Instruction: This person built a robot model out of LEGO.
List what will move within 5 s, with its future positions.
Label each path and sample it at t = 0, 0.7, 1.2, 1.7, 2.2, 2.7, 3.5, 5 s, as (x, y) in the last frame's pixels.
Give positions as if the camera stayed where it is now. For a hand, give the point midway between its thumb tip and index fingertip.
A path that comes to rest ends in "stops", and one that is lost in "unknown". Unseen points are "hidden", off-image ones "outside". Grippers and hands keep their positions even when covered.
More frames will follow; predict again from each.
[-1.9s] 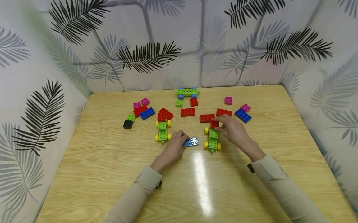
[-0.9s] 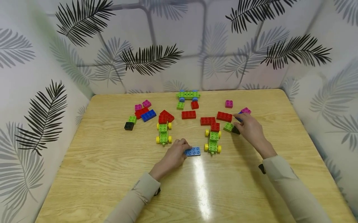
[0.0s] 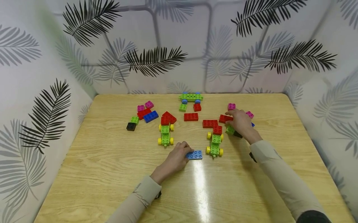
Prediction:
red 2x4 LEGO brick: (227, 119) (231, 116) (229, 121) (209, 149) (204, 161) (202, 159) stops
right hand: (223, 118) (226, 116) (225, 122) (208, 147) (202, 158) (199, 156) stops

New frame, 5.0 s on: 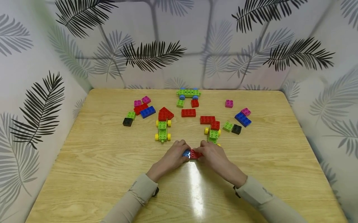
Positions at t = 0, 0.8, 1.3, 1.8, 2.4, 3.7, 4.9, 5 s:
red 2x4 LEGO brick: (167, 113) (167, 113) (167, 113) (167, 113) (167, 113) (148, 108) (182, 152) (183, 153)
left hand: (190, 151) (191, 152) (189, 152) (166, 130) (163, 110) (152, 108) (183, 150) (183, 150)

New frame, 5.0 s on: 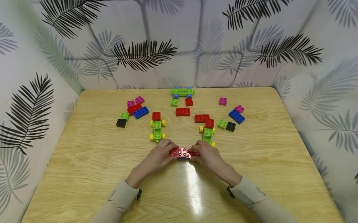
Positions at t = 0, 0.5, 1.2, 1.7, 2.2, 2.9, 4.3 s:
left hand: (179, 149) (178, 151) (185, 152) (184, 151) (184, 151) (183, 149) (161, 117)
right hand: (190, 153) (190, 153) (190, 153) (190, 153) (190, 153) (190, 153) (181, 153)

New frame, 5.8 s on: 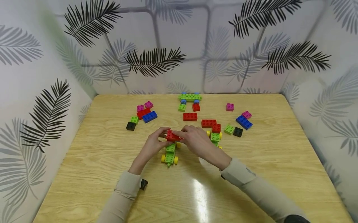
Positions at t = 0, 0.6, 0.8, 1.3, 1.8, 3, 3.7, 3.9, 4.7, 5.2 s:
red 2x4 LEGO brick: (175, 136) (176, 136) (175, 136) (175, 137) (175, 137) (176, 136) (177, 133) (177, 133) (182, 134) (182, 134)
green LEGO car with yellow wheels and red top: (171, 151) (172, 152) (172, 152) (172, 152) (172, 152) (173, 152) (174, 150) (174, 150) (178, 150) (178, 150)
green LEGO car with yellow wheels and red top: (215, 140) (215, 140) (215, 140) (215, 140) (215, 140) (213, 144) (205, 149) (205, 149) (203, 150) (202, 150)
left hand: (172, 133) (174, 134) (174, 134) (174, 134) (174, 134) (174, 135) (176, 131) (176, 131) (180, 131) (185, 132)
right hand: (177, 135) (177, 134) (178, 134) (178, 134) (178, 135) (210, 129) (204, 130) (203, 130) (202, 131) (200, 132)

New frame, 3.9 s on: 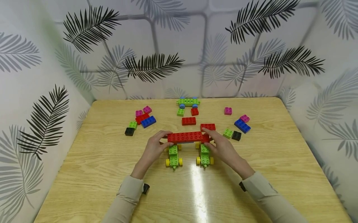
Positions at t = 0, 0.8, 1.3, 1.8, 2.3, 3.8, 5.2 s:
left hand: (175, 136) (179, 135) (184, 136) (186, 136) (185, 137) (205, 165) (187, 139)

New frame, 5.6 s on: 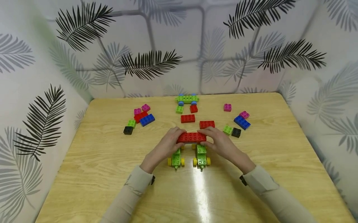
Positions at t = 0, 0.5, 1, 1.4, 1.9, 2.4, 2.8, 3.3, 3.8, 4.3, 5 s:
black 2x2 LEGO brick: (236, 133) (236, 133) (236, 133) (236, 133) (236, 133) (235, 132) (235, 132) (235, 130) (213, 128) (207, 133) (207, 134)
left hand: (186, 136) (179, 134) stops
right hand: (198, 135) (203, 131) (225, 126) (230, 127) (232, 123) (229, 126) (228, 128) (231, 129) (211, 127) (205, 133) (204, 133)

